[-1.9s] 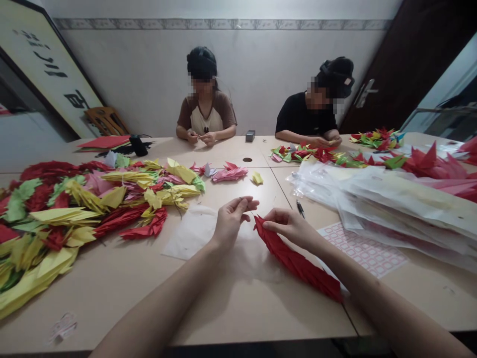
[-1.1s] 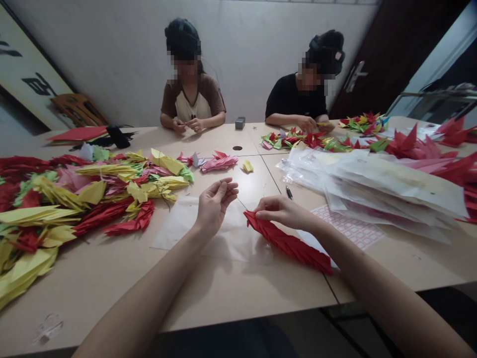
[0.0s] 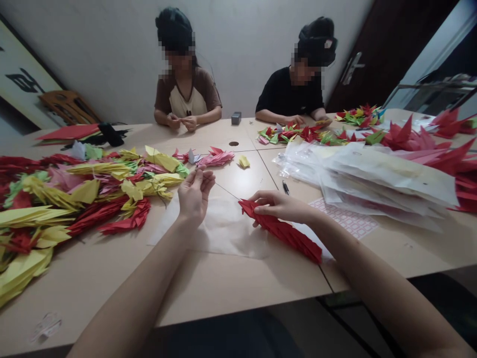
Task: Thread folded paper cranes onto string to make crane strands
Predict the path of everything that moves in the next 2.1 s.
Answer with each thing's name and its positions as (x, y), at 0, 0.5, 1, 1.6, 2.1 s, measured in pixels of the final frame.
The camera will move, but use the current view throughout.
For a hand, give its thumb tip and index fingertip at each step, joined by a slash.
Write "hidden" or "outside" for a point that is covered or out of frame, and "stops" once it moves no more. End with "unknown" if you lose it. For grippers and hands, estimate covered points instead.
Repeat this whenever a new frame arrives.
tightly stacked red crane strand: (282, 231) (281, 230) (280, 222) (267, 209) (257, 206)
left hand: (202, 170)/(204, 168) (198, 174)/(199, 170) (176, 173)/(168, 163) (276, 220)/(276, 214) (261, 208)/(263, 205)
right hand: (253, 211)/(249, 209) (254, 204)/(249, 202) (256, 196)/(252, 192) (273, 171)/(275, 169) (262, 182)/(264, 180)

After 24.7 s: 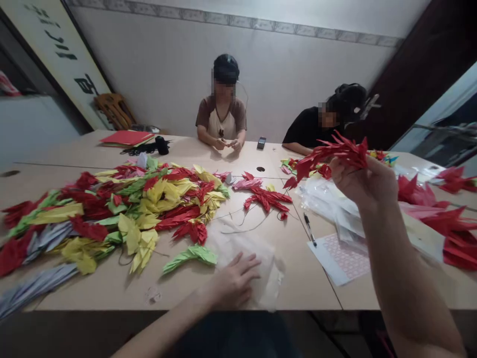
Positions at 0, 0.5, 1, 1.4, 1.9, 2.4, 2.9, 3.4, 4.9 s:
loose red crane strand: (332, 153) (392, 151) (470, 152) (398, 133) (316, 201) (299, 206) (291, 217) (281, 241) (292, 236)
green crane strand: (190, 257) (190, 257) (168, 263) (158, 258) (146, 253) stops
left hand: (250, 289)/(260, 279) (243, 255)/(260, 243) (211, 227)/(211, 221) (186, 221)/(192, 214) (191, 214)/(187, 207) (287, 229)/(282, 228) (262, 221)/(262, 214) (278, 231)/(278, 224) (274, 232)/(275, 225)
right hand: (354, 153)/(357, 149) (429, 154)/(425, 155) outside (411, 145)/(426, 143) (331, 200)/(330, 194) (317, 206)/(314, 202) (314, 210)/(313, 208) (285, 240)/(280, 230) (288, 230)/(283, 231)

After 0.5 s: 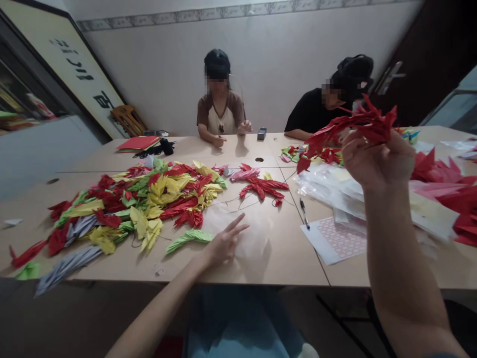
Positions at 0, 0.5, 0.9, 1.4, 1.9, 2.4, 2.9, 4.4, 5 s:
loose red crane strand: (350, 124) (440, 115) (359, 105) (296, 184) (282, 190) (275, 201) (266, 224) (275, 218) (277, 221)
green crane strand: (190, 238) (167, 244) (159, 241) (151, 237) stops
left hand: (232, 238)/(247, 226) (206, 215)/(208, 210) (184, 211)/(191, 205) (186, 204)/(184, 198) (271, 212)/(270, 212) (246, 205)/(248, 200) (263, 215)/(265, 209) (259, 215)/(260, 210) (260, 215)/(262, 213)
right hand: (385, 122)/(377, 124) (462, 133)/outside (377, 116)/(386, 111) (310, 181)/(310, 176) (299, 188)/(297, 185) (298, 193)/(297, 191) (269, 222)/(266, 214) (271, 213)/(269, 214) (275, 215)/(272, 218)

